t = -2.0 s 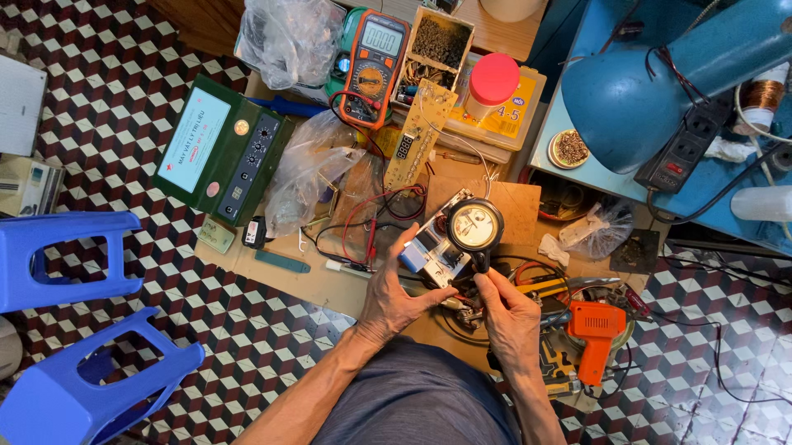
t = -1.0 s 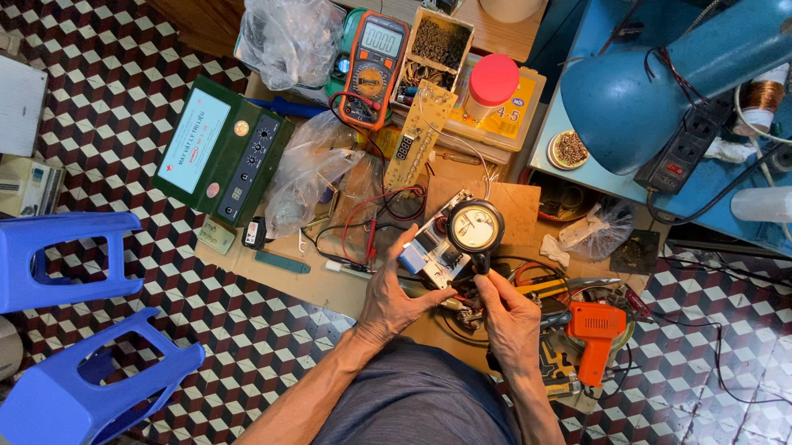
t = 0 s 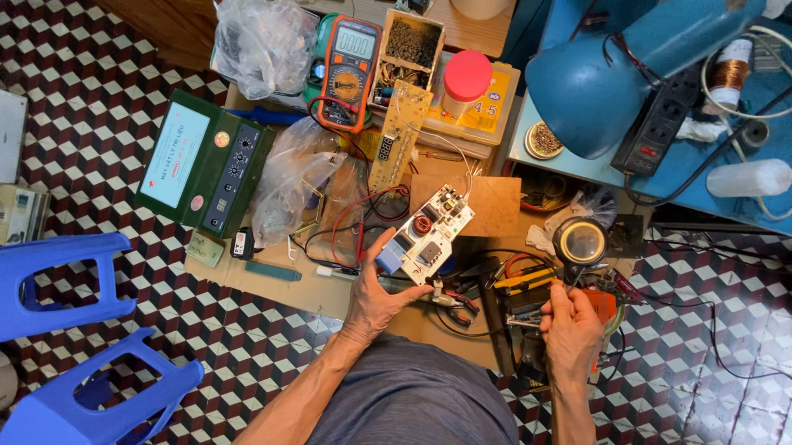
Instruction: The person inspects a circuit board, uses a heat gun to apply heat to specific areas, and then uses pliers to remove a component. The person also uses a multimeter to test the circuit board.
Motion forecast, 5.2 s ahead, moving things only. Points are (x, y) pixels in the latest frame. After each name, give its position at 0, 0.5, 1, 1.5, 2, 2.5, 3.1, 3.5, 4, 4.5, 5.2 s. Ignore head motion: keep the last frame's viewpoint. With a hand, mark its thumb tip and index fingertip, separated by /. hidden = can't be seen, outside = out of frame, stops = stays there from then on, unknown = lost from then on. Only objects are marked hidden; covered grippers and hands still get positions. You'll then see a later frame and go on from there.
white and green circuit board: (427, 236) (426, 233) (432, 231) (432, 228) (441, 225) (442, 225) (442, 229) (445, 234) stops
magnifying glass with clip stand: (580, 244) (594, 264) (574, 225) (574, 225) (556, 235) stops
left hand: (430, 293)/(392, 231) (424, 287)/(383, 228) (431, 287)/(384, 232) (433, 278)/(387, 230) (442, 277)/(395, 233) (441, 270)/(409, 246) (421, 273)/(416, 268) (428, 282)/(418, 279) (440, 284)/(428, 287) (437, 289)/(427, 292) (439, 292)/(430, 297)
right hand: (557, 290)/(547, 293) (551, 266)/(554, 269) (547, 235)/(553, 241) (536, 243)/(543, 246) (507, 297)/(511, 287) (461, 268)/(457, 259) (471, 269)/(468, 259) (474, 273)/(472, 263) (488, 269)/(486, 260) stops

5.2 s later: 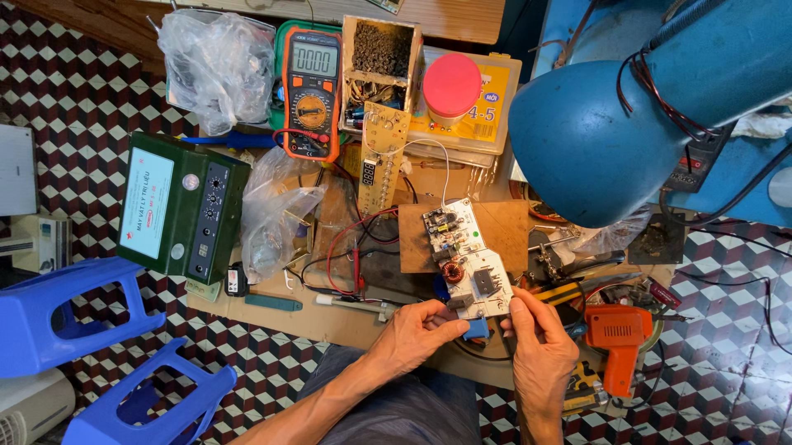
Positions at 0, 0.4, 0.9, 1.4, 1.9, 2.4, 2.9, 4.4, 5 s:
left hand: (462, 327)/(454, 326) (461, 326)/(455, 323) (461, 327)/(457, 324) (461, 328)/(457, 325) (459, 331)/(452, 329) (458, 331)/(447, 330) (458, 329)/(445, 332) (458, 336)/(442, 336) (465, 337)/(450, 338)

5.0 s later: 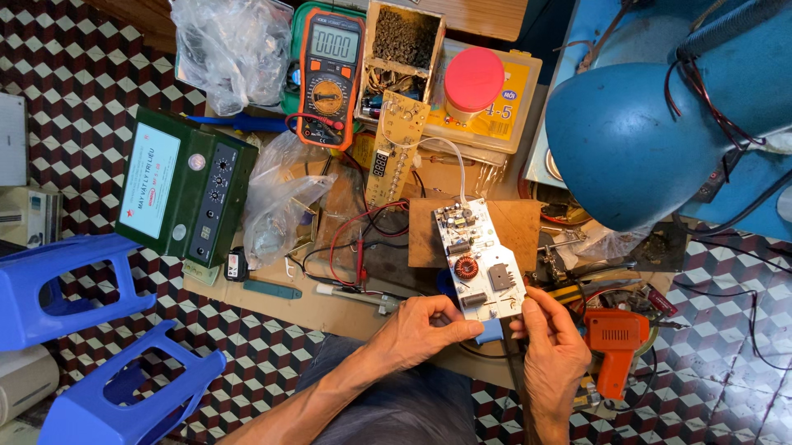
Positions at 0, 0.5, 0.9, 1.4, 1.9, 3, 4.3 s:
white and green circuit board: (479, 262) (492, 264) (508, 261) (512, 256) stops
left hand: (474, 330)/(457, 330) (506, 331)/(494, 331) (458, 224)/(457, 214) (482, 219)/(473, 209) (480, 216)/(471, 206) stops
right hand: (528, 303)/(528, 288) (551, 293)/(555, 277) (568, 280)/(566, 267) (566, 273)/(567, 271) (569, 274)/(568, 271) stops

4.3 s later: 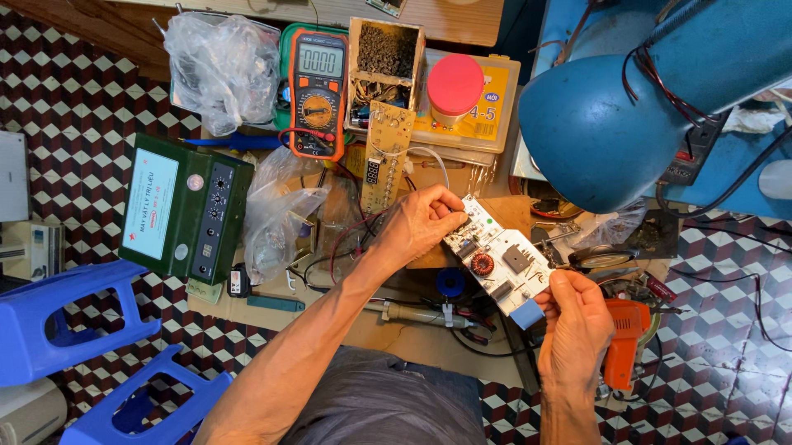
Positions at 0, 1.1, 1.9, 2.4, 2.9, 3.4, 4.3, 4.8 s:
white and green circuit board: (496, 257) (492, 261) (492, 262) (494, 264) (451, 258) (448, 261) (449, 254) (470, 269)
left hand: (463, 218)/(457, 211) (465, 219)/(459, 212) (466, 224)/(459, 217) (449, 223)/(445, 218) (436, 220)/(437, 215) (436, 222)/(435, 212) (433, 222)/(432, 213) (437, 233)/(437, 226)
right hand: (559, 276)/(558, 273) (559, 281)/(557, 279) (549, 281)/(547, 280) (537, 297)/(542, 293) (423, 322)/(425, 313) (415, 326)/(414, 312) (450, 311)/(457, 298) (544, 261)/(542, 254)

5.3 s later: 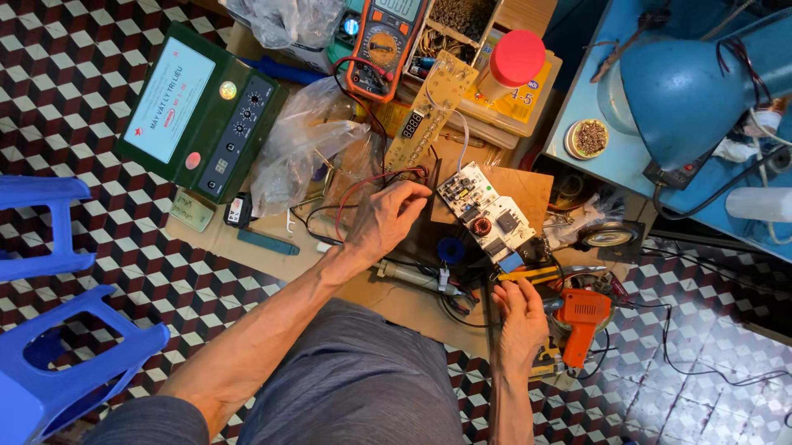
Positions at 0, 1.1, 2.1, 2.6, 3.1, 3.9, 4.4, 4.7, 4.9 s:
white and green circuit board: (486, 215) (486, 215) (486, 215) (486, 215) (486, 215) (507, 198) (534, 207) (523, 195) (526, 193)
white plug with black cord: (445, 283) (445, 283) (460, 278) (475, 283) (420, 319) stops
left hand: (423, 199)/(424, 188) (445, 220)/(437, 182) (443, 210)/(431, 180) (448, 209)/(435, 181) (444, 209)/(432, 187) (481, 234)/(489, 210) (496, 228)/(537, 189) (503, 227)/(536, 197) (506, 215)/(531, 196)
right hand: (515, 284)/(516, 275) (477, 307)/(489, 295) (439, 295)/(453, 282) (468, 291)/(477, 289) (528, 247)/(533, 245) (487, 294)/(494, 285) (492, 352)/(495, 345) (513, 353)/(516, 345) (558, 363)/(558, 356)

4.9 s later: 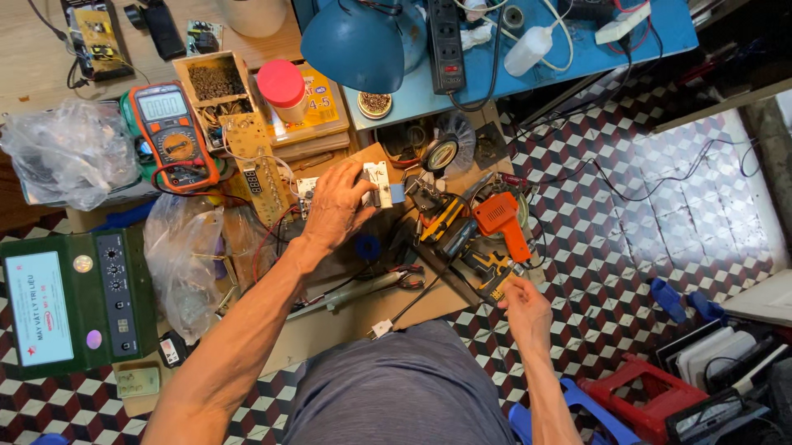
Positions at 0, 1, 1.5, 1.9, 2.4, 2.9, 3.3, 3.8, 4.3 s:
white and green circuit board: (353, 189) (335, 213) (349, 217) (355, 217) (346, 212) (358, 209) (370, 204) (358, 216) (363, 213)
orange soldering gun: (497, 218) (496, 220) (569, 221) (501, 240) (451, 241) (458, 231) (465, 227) (435, 213) (415, 207)
left hand: (371, 211)/(372, 186) (294, 194)/(323, 182) (307, 200)/(324, 190) (337, 213)/(335, 189) (316, 212)/(326, 193) (347, 213)/(326, 187) (377, 212)/(347, 176) (340, 214)/(319, 194) (324, 201)/(331, 201)
right hand: (506, 285)/(506, 280) (499, 239)/(514, 219) (543, 239)/(554, 212) (461, 263)/(461, 245) (424, 268)/(421, 262) (427, 256)/(428, 242) (435, 250)/(435, 241) (404, 238)/(406, 234) (385, 231)/(388, 224)

